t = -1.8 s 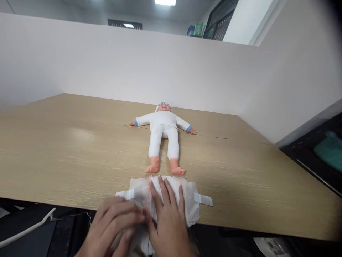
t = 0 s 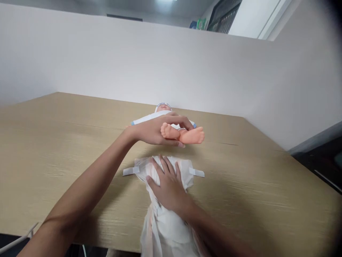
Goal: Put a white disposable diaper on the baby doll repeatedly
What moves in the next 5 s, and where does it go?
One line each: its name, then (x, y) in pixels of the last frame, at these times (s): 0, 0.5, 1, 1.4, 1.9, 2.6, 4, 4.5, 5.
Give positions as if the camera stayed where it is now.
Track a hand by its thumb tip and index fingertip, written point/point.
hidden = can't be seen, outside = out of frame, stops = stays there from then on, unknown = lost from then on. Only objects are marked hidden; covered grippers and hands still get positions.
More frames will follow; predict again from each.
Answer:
baby doll in white outfit: (167, 124) (163, 125) (164, 126) (164, 132) (163, 131) (163, 137) stops
white disposable diaper: (167, 202) (162, 183) (159, 166) (160, 165) (160, 165) (160, 165) (162, 142) (162, 147) (163, 148)
left hand: (183, 147)/(192, 135) (181, 142)/(189, 129) (175, 146)/(182, 131) (168, 168)/(175, 151) (137, 174)/(145, 165) (142, 176)/(149, 166) unknown

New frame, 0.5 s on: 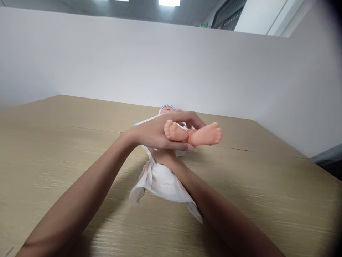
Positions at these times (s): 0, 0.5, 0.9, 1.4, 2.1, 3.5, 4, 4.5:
baby doll in white outfit: (170, 128) (171, 130) (170, 137) (168, 136) (169, 142) stops
white disposable diaper: (169, 197) (164, 176) (167, 177) (167, 177) (167, 177) (167, 147) (168, 154) (168, 154)
left hand: (196, 152)/(205, 134) (187, 155)/(196, 137) (178, 183)/(186, 162) (139, 186)/(149, 176) (144, 190)/(153, 177) unknown

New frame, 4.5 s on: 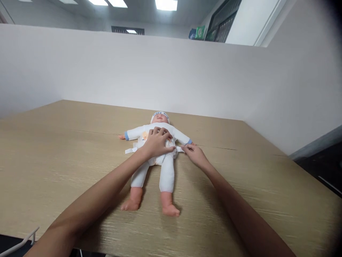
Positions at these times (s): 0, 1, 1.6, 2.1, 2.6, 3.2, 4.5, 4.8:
left hand: (174, 147)/(171, 138) (173, 147)/(172, 131) (136, 144)/(132, 143) (134, 148)/(127, 149) (139, 130)/(133, 138) (149, 123)/(150, 135) (150, 165)/(145, 161) (154, 160)/(144, 162)
right hand: (180, 145)/(185, 153) (171, 147)/(166, 139) (164, 140)/(161, 131) (145, 135)/(143, 129) (138, 144)/(141, 147) (148, 135)/(156, 137) (165, 170)/(166, 169) (160, 163)/(161, 166)

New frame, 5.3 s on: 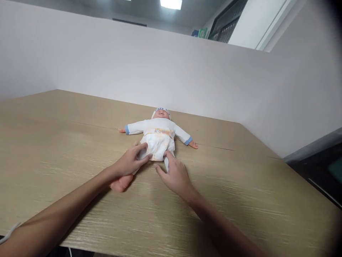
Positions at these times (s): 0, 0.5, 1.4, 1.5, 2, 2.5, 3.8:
left hand: (153, 155)/(146, 156) (150, 154)/(142, 146) (148, 146)/(149, 147) (148, 145)/(148, 148) (148, 146)/(143, 149) (146, 147)/(139, 140) (144, 135)/(139, 134)
right hand: (158, 163)/(161, 158) (164, 157)/(172, 156) (161, 156)/(162, 156) (162, 155)/(163, 156) (163, 155)/(165, 155) (166, 156)/(177, 150) (177, 139)/(179, 136)

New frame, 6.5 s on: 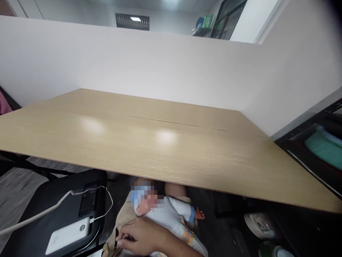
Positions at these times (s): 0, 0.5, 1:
baby doll in white outfit: (170, 227) (167, 223) (164, 219)
white disposable diaper: (190, 241) (186, 236) (184, 232)

